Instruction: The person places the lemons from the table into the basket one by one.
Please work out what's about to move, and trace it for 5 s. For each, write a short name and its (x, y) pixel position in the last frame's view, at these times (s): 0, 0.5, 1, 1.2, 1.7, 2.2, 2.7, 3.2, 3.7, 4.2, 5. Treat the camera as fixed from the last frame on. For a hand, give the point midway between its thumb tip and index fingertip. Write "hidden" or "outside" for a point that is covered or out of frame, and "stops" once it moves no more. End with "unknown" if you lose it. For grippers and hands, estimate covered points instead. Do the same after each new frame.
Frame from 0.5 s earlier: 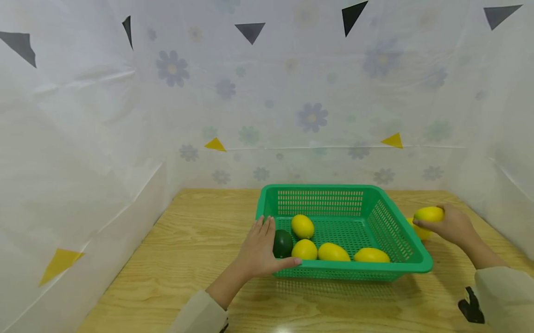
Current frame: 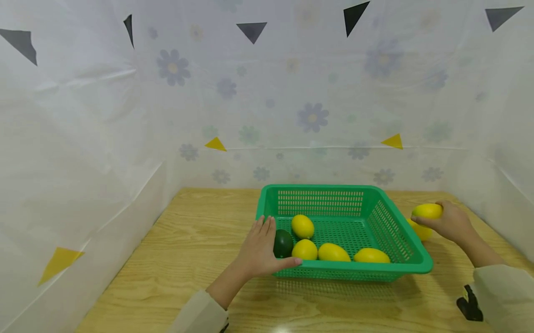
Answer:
yellow lemon: (427, 212) (427, 208) (423, 206) (422, 205) (417, 204) (410, 203) (402, 202) (393, 204) (378, 210) (368, 217) (354, 229)
right hand: (428, 211) (427, 208) (421, 204) (420, 204) (414, 203) (407, 203) (399, 202) (389, 203) (374, 209) (364, 216) (351, 231)

